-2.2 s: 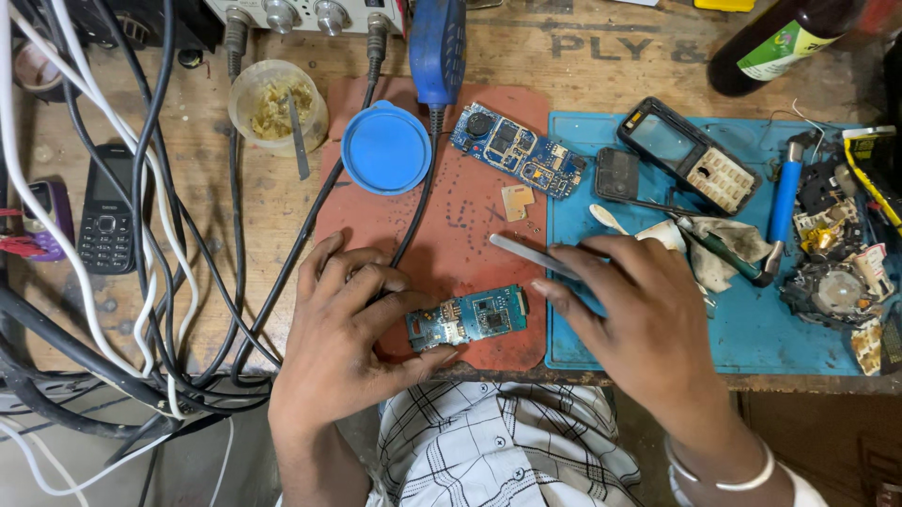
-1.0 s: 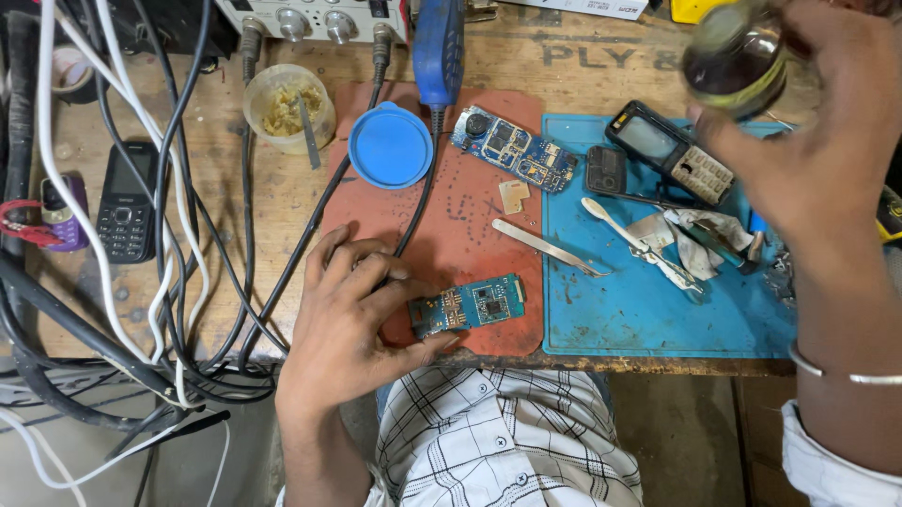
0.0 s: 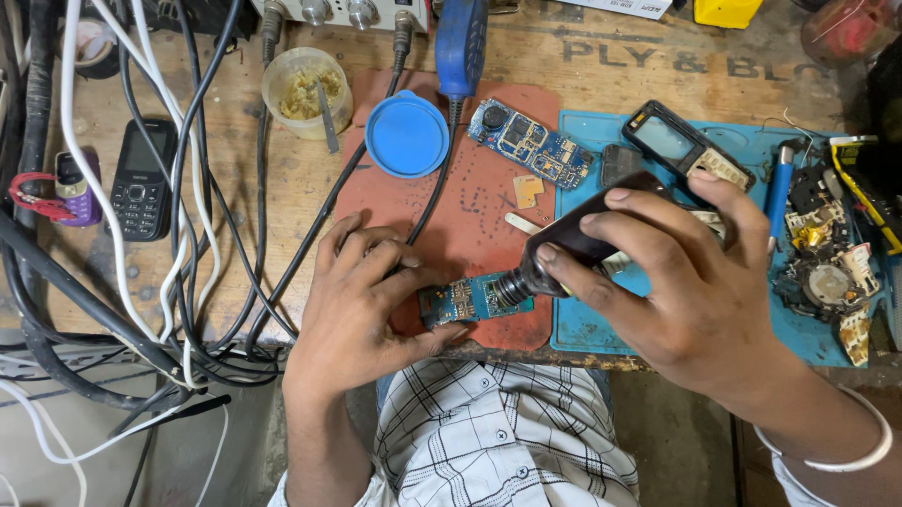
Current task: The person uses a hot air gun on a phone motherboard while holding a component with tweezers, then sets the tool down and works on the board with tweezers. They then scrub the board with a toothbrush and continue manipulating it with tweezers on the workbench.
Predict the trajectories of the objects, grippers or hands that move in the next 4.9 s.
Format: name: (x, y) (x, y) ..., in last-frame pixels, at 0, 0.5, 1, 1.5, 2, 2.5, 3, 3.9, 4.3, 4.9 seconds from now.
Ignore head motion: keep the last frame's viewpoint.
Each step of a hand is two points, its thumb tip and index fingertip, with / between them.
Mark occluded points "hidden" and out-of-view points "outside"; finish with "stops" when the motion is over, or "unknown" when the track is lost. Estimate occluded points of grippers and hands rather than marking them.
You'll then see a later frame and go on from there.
teal phone motherboard: (475, 299) (475, 299) (476, 300) (475, 299) (477, 297) (474, 287) (464, 278) stops
brown bottle with green label: (586, 234) (585, 244) (707, 16) (663, 49) stops
white and teal toothbrush: (620, 261) (620, 261) (620, 261) (620, 261) (674, 245) (551, 310) (524, 303) (525, 274) stops
left hand: (460, 338)/(447, 278) (458, 337)/(449, 278) (457, 336)/(446, 284) (453, 331)/(443, 281) (458, 329)/(446, 279) (466, 320)/(437, 280) (463, 319)/(426, 297) stops
right hand: (578, 265)/(547, 251) (589, 282)/(590, 201) (708, 21)/outside (693, 175)/(714, 148) (656, 264)/(683, 239) (549, 340)/(554, 308) (521, 327)/(524, 302) (510, 302)/(511, 284) (516, 306)/(516, 285) (517, 306)/(516, 286)

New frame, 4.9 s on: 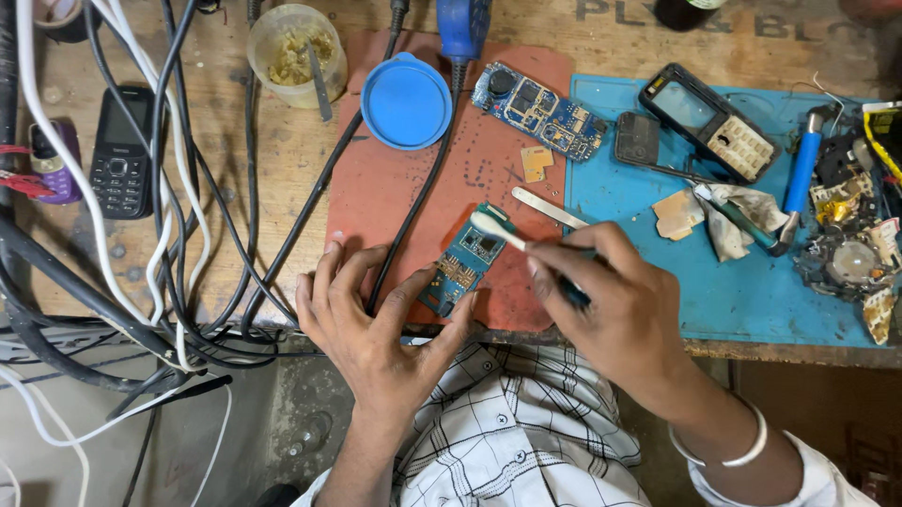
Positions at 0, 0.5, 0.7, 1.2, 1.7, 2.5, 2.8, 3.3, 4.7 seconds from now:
white and teal toothbrush: (534, 253) (532, 273) (548, 262) (533, 290) (526, 294) (534, 272) (537, 256) (533, 264) (524, 280)
right hand: (523, 286)/(523, 265) (537, 295)/(535, 274) (542, 294)/(545, 275) (539, 298)/(540, 277) (525, 304)/(523, 280) (522, 291)/(523, 266) (529, 291)/(530, 268) (528, 295)/(527, 269) (520, 300)/(521, 279)

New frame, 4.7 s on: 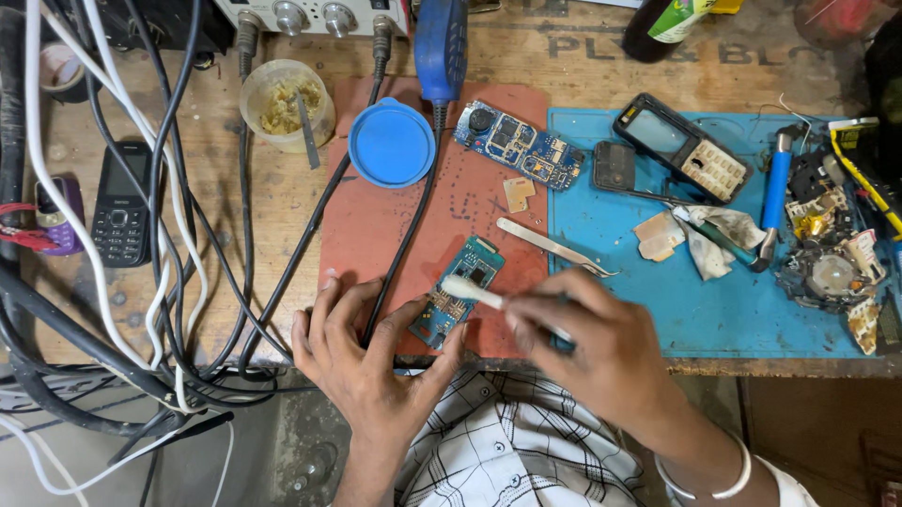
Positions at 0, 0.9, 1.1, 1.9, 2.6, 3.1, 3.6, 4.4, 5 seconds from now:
white and teal toothbrush: (513, 307) (500, 326) (498, 327) (520, 289) (512, 313) (520, 296) (521, 290) (520, 286) (493, 333)

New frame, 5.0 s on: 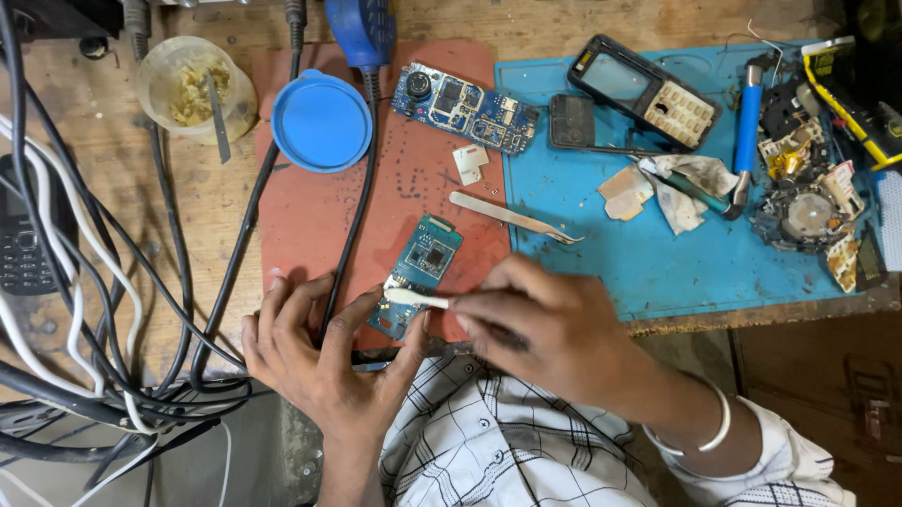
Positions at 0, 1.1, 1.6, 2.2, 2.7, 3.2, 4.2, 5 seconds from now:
white and teal toothbrush: (461, 307) (440, 277) (652, 188) (579, 114) (591, 116) (583, 123) (498, 299) (644, 201)
left hand: (421, 313)/(373, 301) (426, 311)/(381, 292) (425, 309)/(381, 296) (526, 398)/(444, 346) (643, 468)/(653, 391) (617, 445)/(617, 382) (425, 307)/(391, 298) (426, 320)/(379, 288)
right hand: (475, 305)/(474, 285) (451, 303)/(448, 281) (670, 210)/(637, 207) (616, 116)/(595, 81) (632, 127)/(611, 96) (624, 137)/(598, 110) (502, 300)/(501, 278) (598, 243)/(612, 216)

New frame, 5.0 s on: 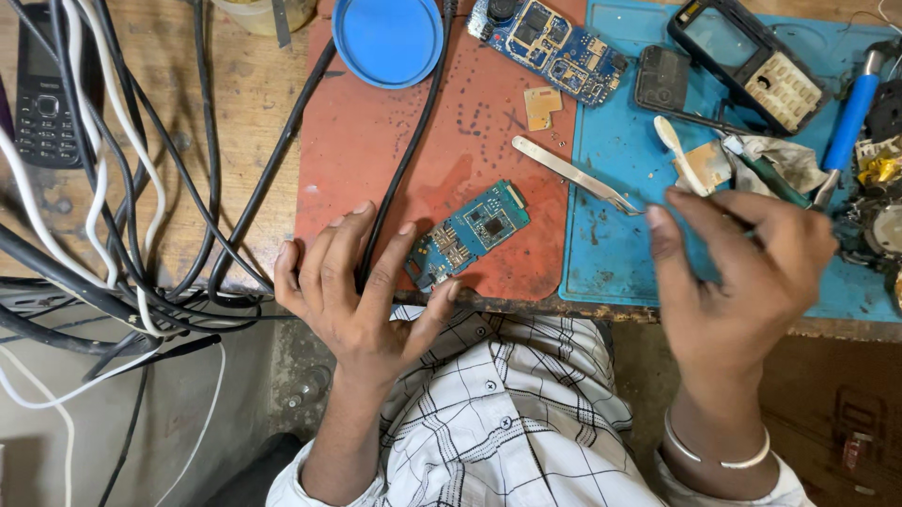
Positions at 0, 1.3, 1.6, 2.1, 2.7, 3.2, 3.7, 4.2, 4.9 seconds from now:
curved metal tweezers: (575, 175) (587, 270) (588, 248) (587, 239) (583, 246) stops
left hand: (450, 274)/(410, 232) (466, 273)/(410, 249) stops
right hand: (644, 225)/(667, 199) (553, 259)/(565, 228) (545, 238)/(550, 218) (541, 231)/(546, 211) (537, 240)/(539, 216) (531, 244)/(536, 220) (527, 246)/(532, 223) (532, 247)/(537, 223) (526, 243)/(533, 220)

